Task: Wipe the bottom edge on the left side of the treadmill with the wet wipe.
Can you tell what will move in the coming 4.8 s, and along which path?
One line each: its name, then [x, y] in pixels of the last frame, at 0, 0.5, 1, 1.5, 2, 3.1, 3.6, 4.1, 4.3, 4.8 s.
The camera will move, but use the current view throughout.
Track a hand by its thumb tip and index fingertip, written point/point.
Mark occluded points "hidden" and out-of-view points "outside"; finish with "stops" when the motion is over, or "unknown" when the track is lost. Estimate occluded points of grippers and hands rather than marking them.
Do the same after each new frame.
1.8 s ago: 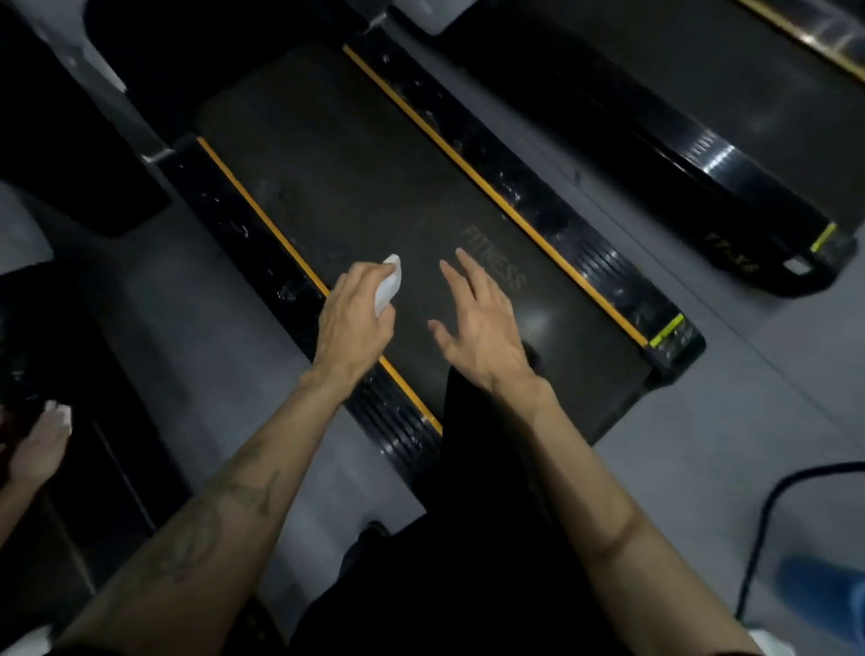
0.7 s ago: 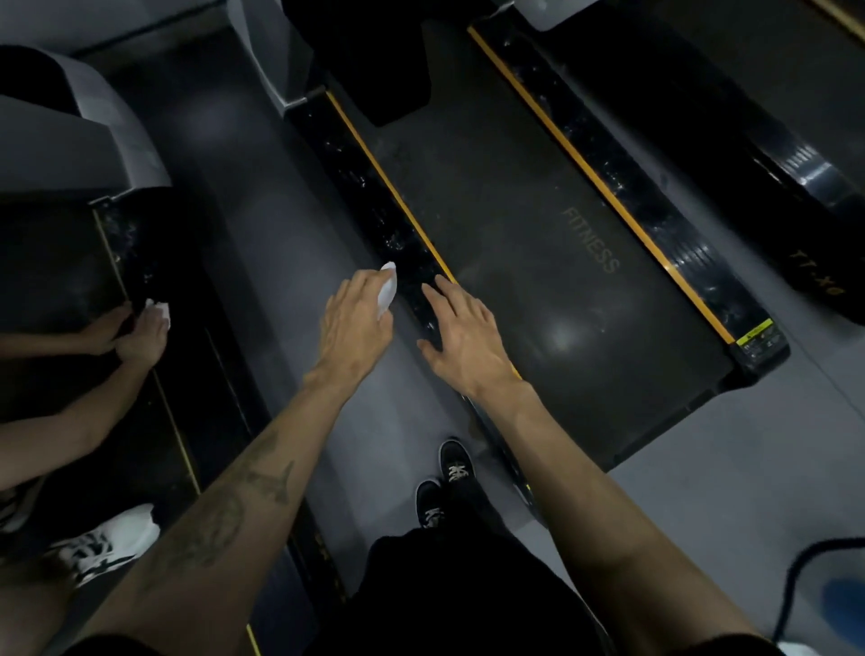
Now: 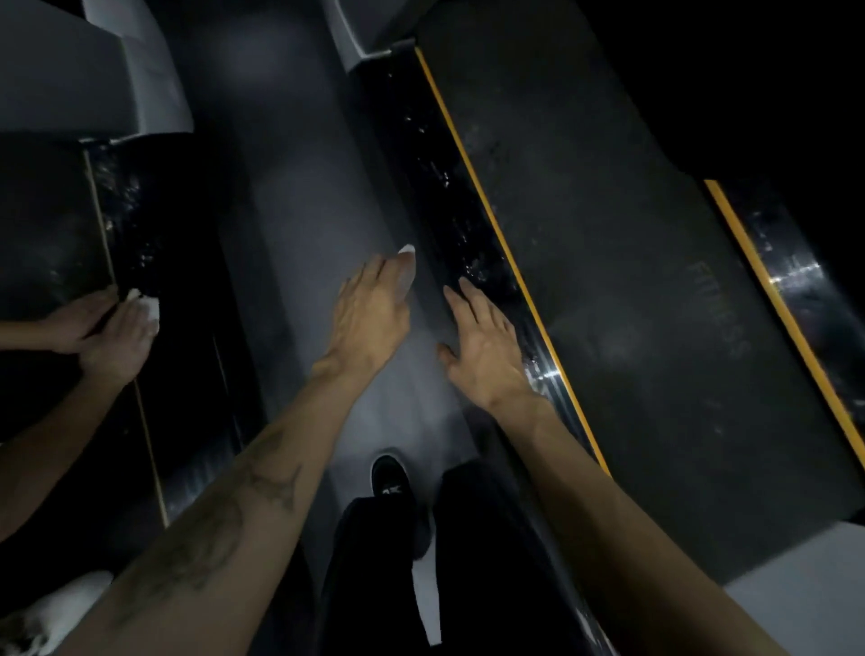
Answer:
white wet wipe: [406, 264] [398, 154] [406, 102] [395, 103] [387, 93] [389, 77] stops
left hand: [390, 294]/[402, 252] [391, 174]/[396, 142] [402, 120]/[407, 91] [377, 112]/[374, 93] [370, 104]/[370, 85] [374, 98]/[367, 77] [380, 104]/[371, 78] stops
right hand: [439, 346]/[451, 286] [415, 205]/[425, 165] [411, 145]/[421, 121] [385, 119]/[389, 104] [378, 111]/[379, 91] [374, 85]/[383, 77] [377, 89]/[376, 73] [379, 85]/[380, 70] [383, 86]/[388, 83] [380, 86]/[387, 66]

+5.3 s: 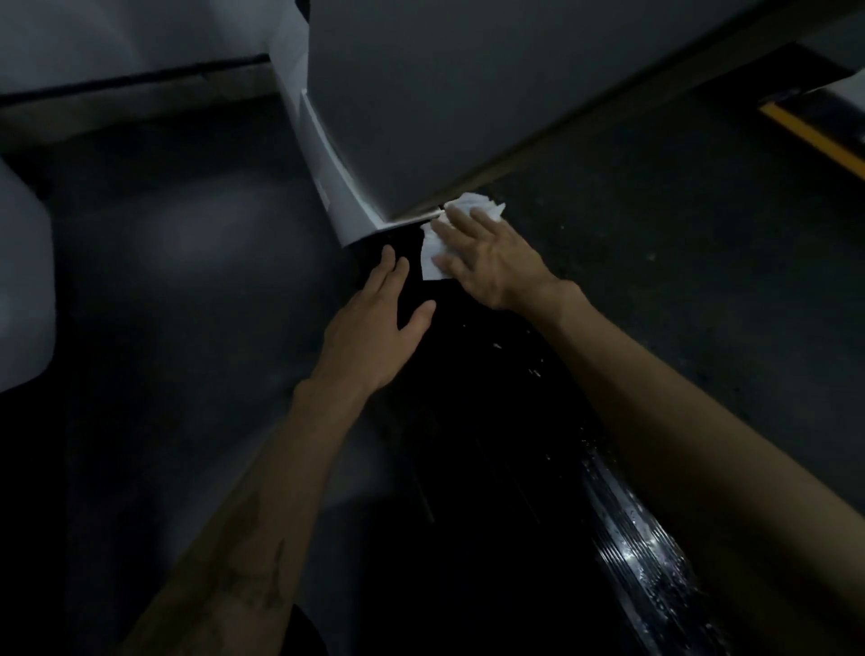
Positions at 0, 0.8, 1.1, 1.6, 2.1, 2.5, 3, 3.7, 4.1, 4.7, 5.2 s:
white wet wipe: [458, 230] [473, 241] [474, 242] [489, 255] [485, 266] [488, 267] [488, 262] [487, 265] [494, 265] [498, 285] [500, 277]
left hand: [432, 299]/[404, 253] [432, 301]/[405, 254] [434, 302]/[407, 254] [436, 308]/[406, 254] [436, 308]/[406, 257] [445, 310]/[410, 254] [443, 311]/[414, 254] [443, 310]/[415, 257] [444, 311]/[415, 258] [442, 309]/[417, 258] [444, 311]/[422, 261]
right hand: [434, 257]/[443, 222] [455, 263]/[465, 224] [450, 263]/[457, 234] [458, 271]/[488, 236] [454, 279]/[468, 256] [462, 282]/[481, 248] [467, 280]/[481, 238] [465, 284]/[484, 239] [475, 284]/[492, 241] [473, 302]/[495, 261] [480, 295]/[504, 254]

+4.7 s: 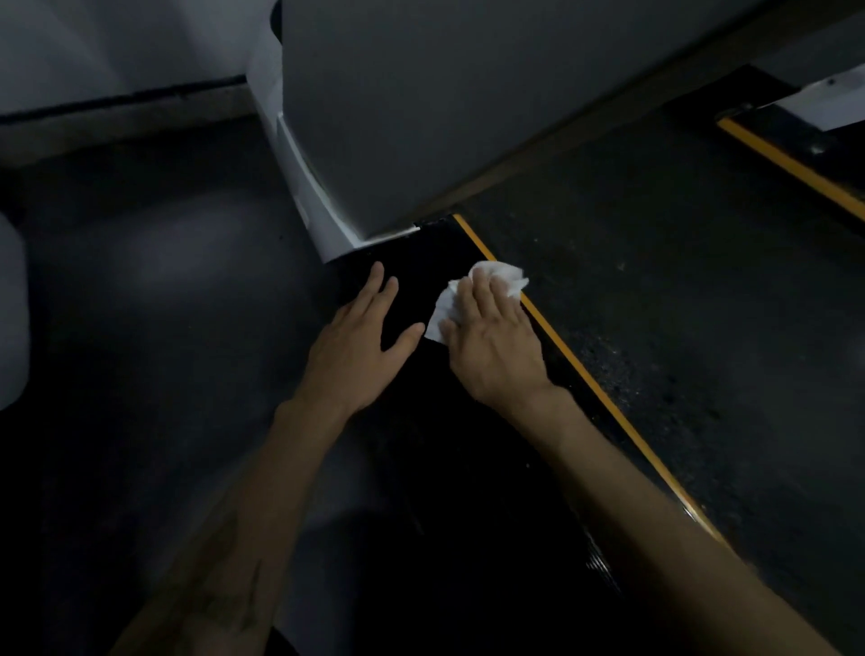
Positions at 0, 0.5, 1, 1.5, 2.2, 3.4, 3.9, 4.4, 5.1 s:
white wet wipe: [474, 298] [476, 290] [490, 314] [480, 307] [477, 313] [445, 303] [447, 313] [442, 320] [453, 340]
left hand: [420, 323]/[394, 274] [422, 325]/[399, 277] [421, 325]/[400, 278] [420, 323]/[400, 278] [419, 324]/[402, 278] [389, 313]/[392, 277] [385, 318]/[393, 280] [386, 313]/[394, 280] [404, 318]/[395, 280]
right hand: [450, 316]/[471, 275] [457, 308]/[479, 267] [462, 332]/[490, 294] [456, 325]/[474, 283] [451, 331]/[472, 290] [424, 327]/[438, 278] [427, 340]/[438, 292] [417, 362]/[427, 315] [421, 381]/[442, 330]

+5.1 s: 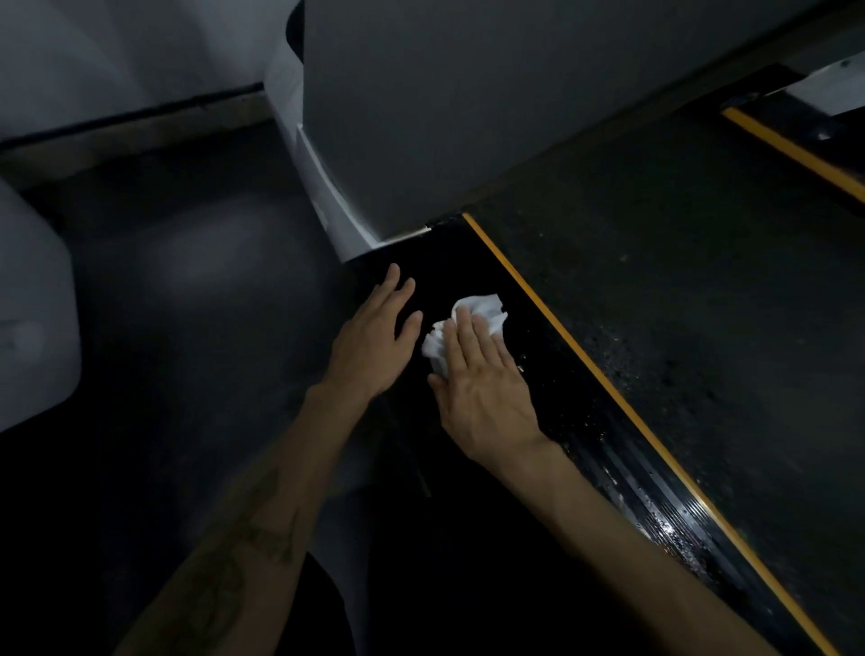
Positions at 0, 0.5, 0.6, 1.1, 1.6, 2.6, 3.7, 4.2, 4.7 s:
white wet wipe: [464, 330] [454, 332] [455, 324] [470, 341] [467, 346] [481, 339] [494, 344] [491, 345] [497, 340]
left hand: [418, 311]/[410, 276] [420, 311]/[411, 276] [419, 310]/[410, 276] [424, 313]/[412, 276] [432, 315]/[414, 278] [442, 318]/[428, 286] [445, 321]/[435, 284] stops
right hand: [435, 367]/[453, 321] [418, 374]/[438, 315] [424, 366]/[439, 307] [429, 385]/[457, 322] [425, 391]/[454, 328] [445, 376]/[470, 324] [460, 364]/[489, 315] [464, 373]/[480, 323] [475, 354]/[491, 310]

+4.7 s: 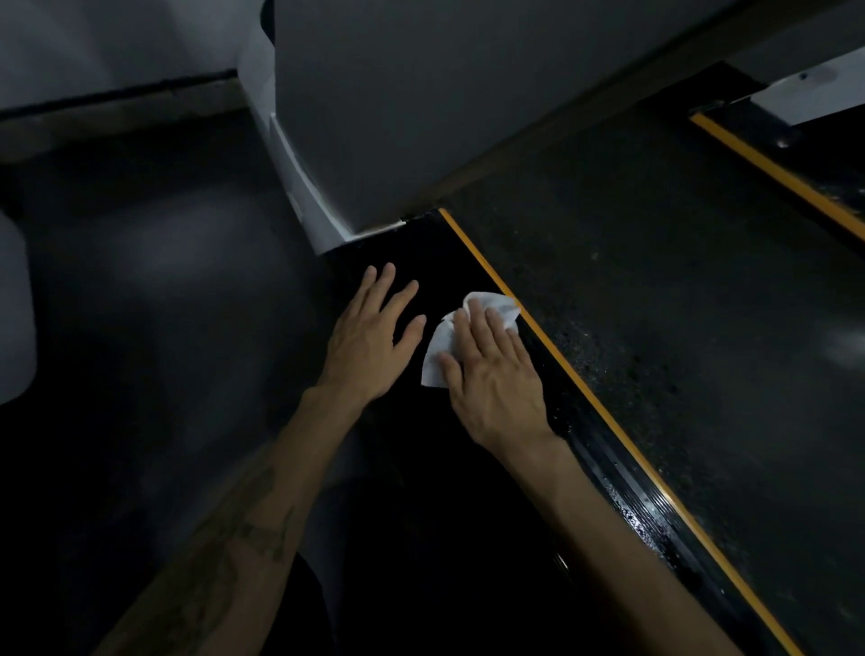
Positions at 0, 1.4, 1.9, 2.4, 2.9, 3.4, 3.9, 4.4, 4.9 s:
white wet wipe: [469, 335] [474, 330] [490, 337] [493, 343] [491, 335] [492, 354] [472, 357] [464, 348] [470, 369]
left hand: [418, 316]/[410, 279] [437, 311]/[448, 274] [437, 311]/[446, 275] [439, 312]/[446, 275] [434, 314]/[441, 278] [430, 318]/[440, 280] [428, 317]/[439, 281] stops
right hand: [447, 349]/[464, 306] [453, 347]/[472, 304] [466, 359]/[492, 313] [462, 367]/[489, 322] [463, 359]/[483, 314] [453, 381]/[487, 332] [430, 386]/[464, 339] [428, 377]/[456, 331] [429, 407]/[462, 355]

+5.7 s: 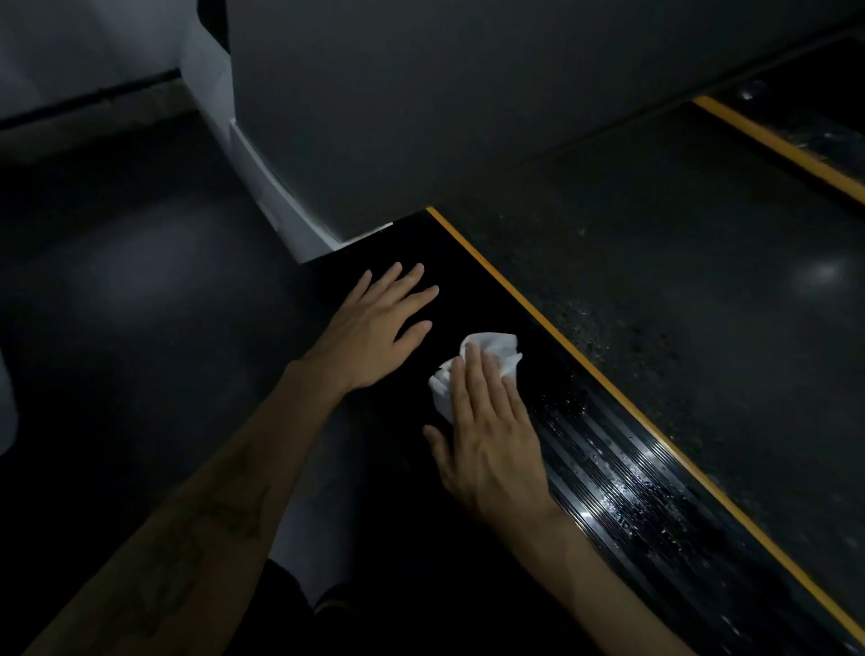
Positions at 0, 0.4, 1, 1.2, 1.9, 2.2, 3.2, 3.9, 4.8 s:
white wet wipe: [476, 372] [469, 371] [465, 359] [472, 378] [488, 384] [480, 373] [486, 376] [496, 386] [494, 369]
left hand: [425, 321]/[433, 282] [427, 322]/[434, 281] [431, 325]/[435, 282] [435, 328]/[436, 282] [446, 331]/[451, 285] [446, 330]/[453, 286] [449, 331]/[454, 284] [450, 331]/[453, 285] [458, 330]/[466, 286]
right hand: [432, 419]/[467, 362] [423, 424]/[462, 358] [431, 405]/[459, 344] [426, 428]/[466, 364] [442, 433]/[481, 369] [443, 419]/[474, 356] [440, 419]/[476, 361] [457, 437]/[487, 373] [456, 404]/[488, 346]

